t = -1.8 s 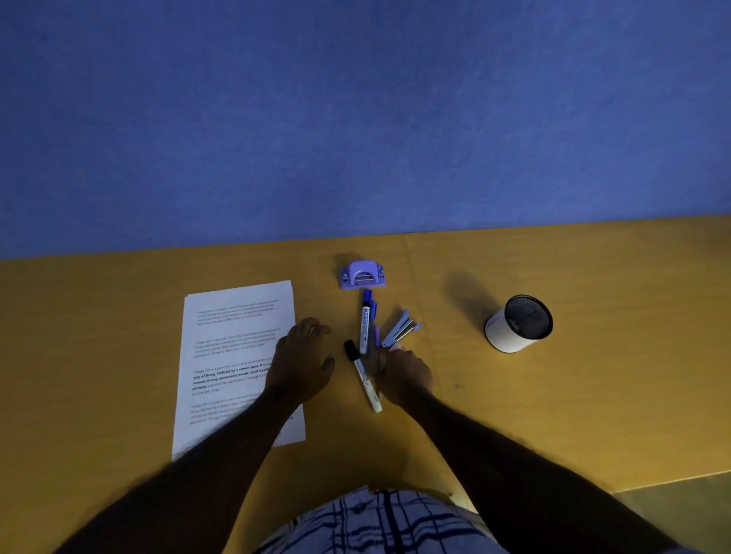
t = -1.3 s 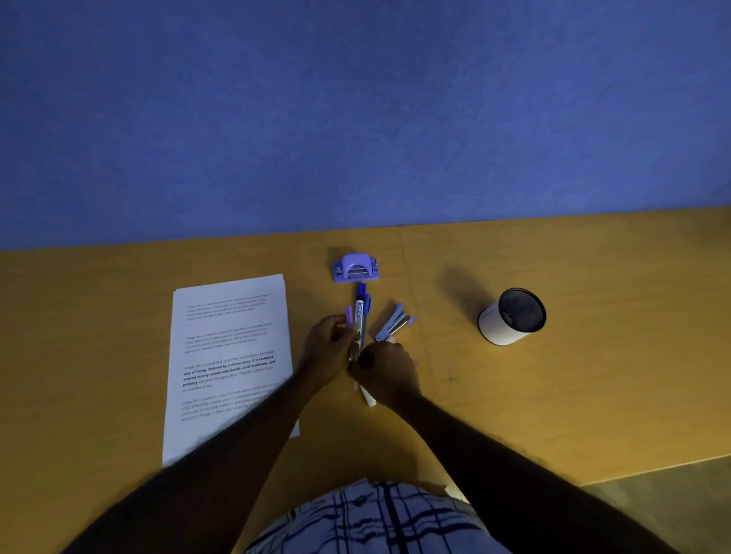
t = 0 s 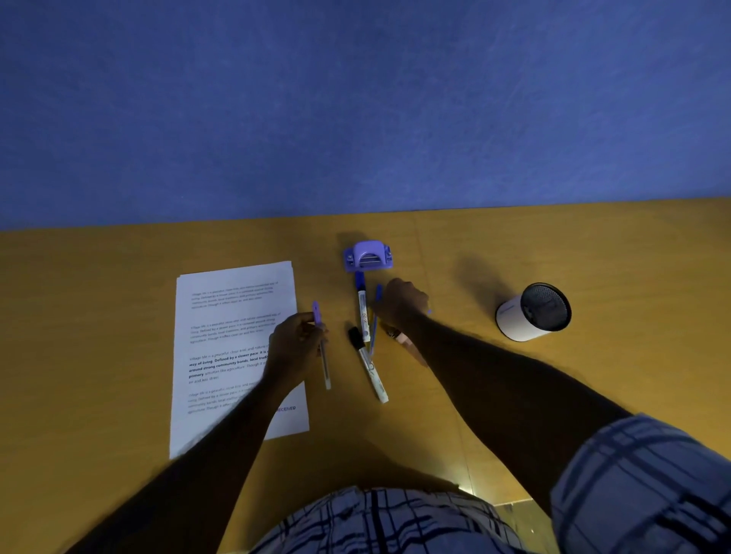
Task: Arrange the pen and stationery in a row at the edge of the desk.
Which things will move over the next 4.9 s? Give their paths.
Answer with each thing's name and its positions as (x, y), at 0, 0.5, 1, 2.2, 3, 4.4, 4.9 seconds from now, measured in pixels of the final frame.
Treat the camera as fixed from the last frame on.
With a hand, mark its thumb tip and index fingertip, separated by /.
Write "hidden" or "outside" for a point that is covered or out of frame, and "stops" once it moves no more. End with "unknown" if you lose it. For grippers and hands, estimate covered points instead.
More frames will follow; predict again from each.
purple-capped pen: (322, 346) (339, 328) (376, 318) (480, 247) (485, 241) (487, 239) (489, 233)
blue-capped pen: (375, 323) (373, 302) (388, 312) (483, 245) (488, 240) (491, 241) (493, 234)
left hand: (321, 325)/(320, 318) (337, 308)/(337, 301) (377, 299)/(379, 300) (437, 258)/(437, 254) (438, 256)/(437, 252) (423, 260)/(421, 256) (380, 303)/(379, 294)
right hand: (367, 295)/(386, 297) (370, 289)/(374, 291) (383, 300)/(382, 299) (485, 233)/(482, 232) (493, 223)/(491, 226) (495, 220)/(499, 228) (444, 256)/(450, 246)

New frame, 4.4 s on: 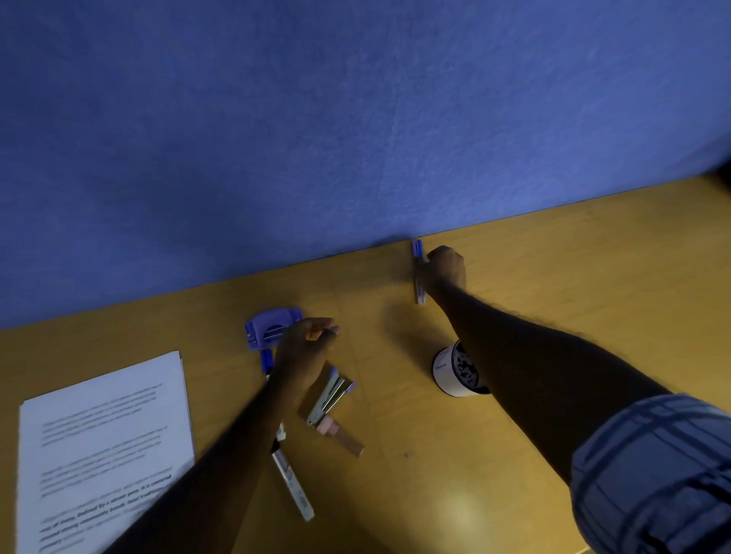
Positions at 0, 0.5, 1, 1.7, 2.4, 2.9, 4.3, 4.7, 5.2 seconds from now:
blue-capped white marker: (270, 371) (270, 371) (270, 371) (276, 385) (222, 426) (275, 411) (394, 278) stops
black-capped white marker: (290, 479) (290, 479) (290, 479) (290, 479) (282, 479) (291, 417) (404, 276) stops
left hand: (334, 329)/(333, 321) (284, 398)/(284, 383) (243, 466)/(239, 449) (242, 419)/(237, 408) (213, 418)/(217, 426) (267, 400)/(275, 404) (403, 264)/(393, 269) (402, 265)/(391, 268) (380, 278)/(372, 273)
right hand: (418, 256)/(425, 263) (359, 319)/(366, 303) (288, 413)/(300, 404) (260, 404)/(284, 395) (272, 466)/(285, 450) (282, 404)/(289, 404) (401, 265)/(404, 272) (426, 262)/(424, 261) (422, 273)/(425, 278)

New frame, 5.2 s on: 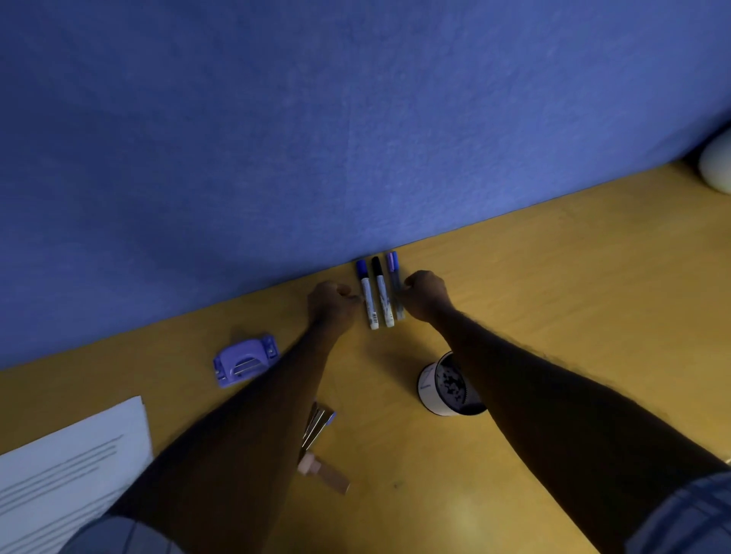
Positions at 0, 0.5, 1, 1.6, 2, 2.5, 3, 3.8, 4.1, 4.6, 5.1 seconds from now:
small blue stapler: (316, 427) (316, 427) (316, 427) (316, 427) (300, 432) (298, 427) (377, 290) (423, 256) stops
pink highlighter: (324, 473) (324, 473) (324, 473) (298, 480) (262, 456) (254, 445) (302, 402) (365, 321) (393, 303) (420, 301) (423, 298)
left hand: (355, 296)/(347, 290) (319, 345)/(312, 338) (256, 459)/(256, 443) (289, 492)/(284, 492) (263, 456)/(263, 457) (255, 441)/(253, 445) (306, 395)/(300, 398) (372, 312)/(367, 319) (400, 295)/(391, 303) (384, 300)/(372, 292) (362, 313)/(353, 307)
right hand: (399, 286)/(403, 291) (377, 319)/(383, 308) (330, 448)/(340, 429) (301, 498)/(312, 475) (305, 478)/(298, 440) (312, 433)/(299, 409) (380, 307)/(392, 305) (417, 263)/(439, 256) (412, 302)/(410, 303) (413, 300)/(426, 316) (414, 282)/(429, 314)

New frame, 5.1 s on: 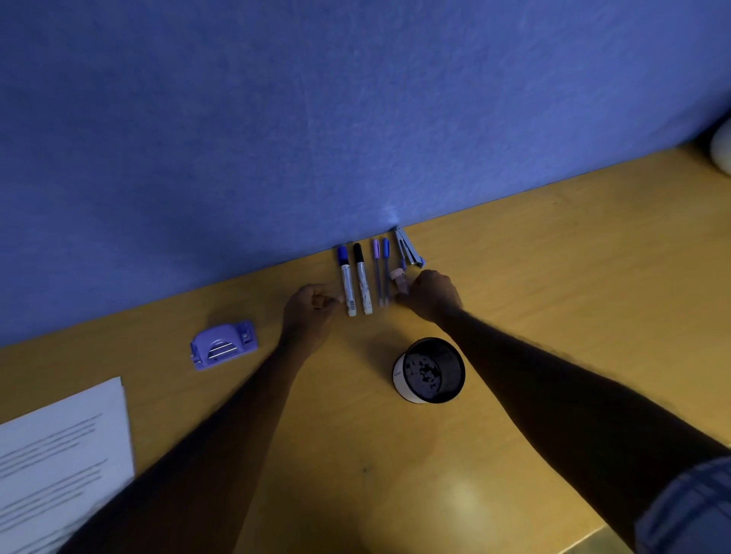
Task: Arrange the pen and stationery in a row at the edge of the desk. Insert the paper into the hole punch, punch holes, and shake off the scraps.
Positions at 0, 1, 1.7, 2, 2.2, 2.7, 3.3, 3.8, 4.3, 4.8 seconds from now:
stack of printed paper: (65, 468) (65, 468) (65, 468) (65, 468) (65, 468) (65, 468) (92, 507) (111, 478) (159, 455) (207, 470)
left hand: (338, 300)/(331, 293) (255, 345)/(245, 330) outside/(55, 526) outside outside outside outside outside outside outside/(117, 544)
right hand: (390, 269)/(409, 301) (354, 314)/(370, 295) (171, 502)/(185, 464) (121, 551)/(144, 502) outside/(142, 495) (83, 537)/(129, 503) (102, 520)/(94, 516) (131, 511)/(132, 490) (191, 503)/(197, 483) (232, 547)/(242, 505)

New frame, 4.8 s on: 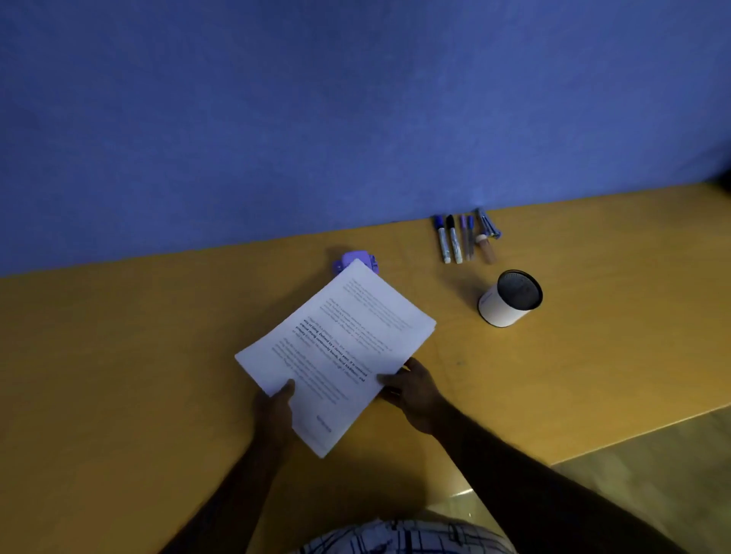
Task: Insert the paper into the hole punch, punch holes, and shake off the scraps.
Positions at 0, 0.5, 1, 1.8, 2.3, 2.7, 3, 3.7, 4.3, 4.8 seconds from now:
stack of printed paper: (337, 353) (346, 374) (346, 373) (344, 364) (350, 362) (360, 342) (363, 326) (359, 323) (362, 315) (362, 317)
left hand: (296, 382)/(290, 376) (295, 389)/(294, 380) (299, 386)/(297, 377) (299, 370)/(298, 360) (298, 365)/(299, 358) (305, 334)/(307, 325) (311, 317)/(308, 309) (306, 313)/(299, 309) (305, 304)/(298, 301) (300, 299)/(295, 307)
right hand: (378, 379)/(381, 360) (414, 344)/(421, 341) (414, 344)/(420, 338) (418, 387)/(417, 346) (418, 335)/(423, 335) (435, 330)/(431, 332) (436, 316)/(432, 320) (429, 308)/(425, 309) (432, 300)/(427, 300) (409, 273)/(412, 278)

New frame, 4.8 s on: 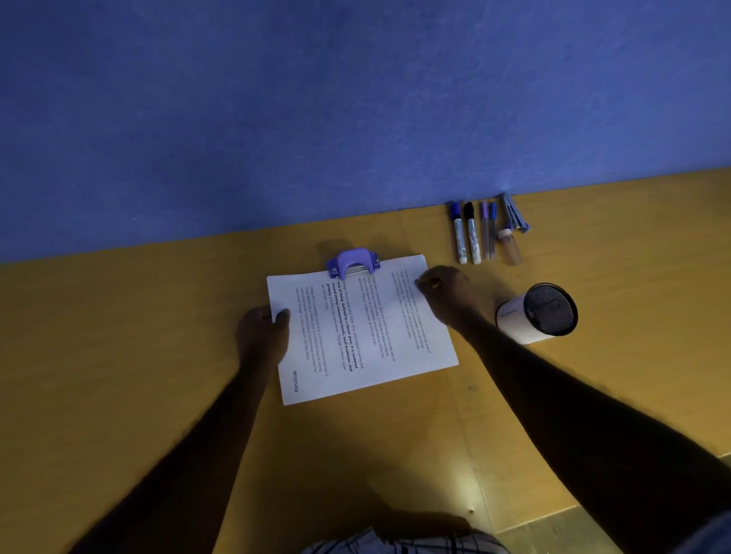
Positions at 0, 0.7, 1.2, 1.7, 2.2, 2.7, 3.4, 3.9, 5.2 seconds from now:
stack of printed paper: (360, 328) (359, 328) (359, 328) (358, 330) (359, 327) (359, 329) (348, 366) (348, 359) (374, 359)
left hand: (287, 310)/(282, 317) (278, 312)/(279, 320) (278, 312)/(280, 320) (277, 312)/(281, 320) (277, 311)/(279, 320) (276, 314)/(276, 317) (267, 366)/(273, 380) (265, 382)/(274, 385) (327, 381)/(317, 352)
right hand: (418, 281)/(420, 286) (345, 256)/(358, 251) (345, 259)/(359, 254) (342, 255)/(366, 251) (343, 257)/(360, 251) (352, 254)/(358, 253) (413, 319)/(422, 315) (410, 398)/(410, 418) (429, 371)/(433, 333)

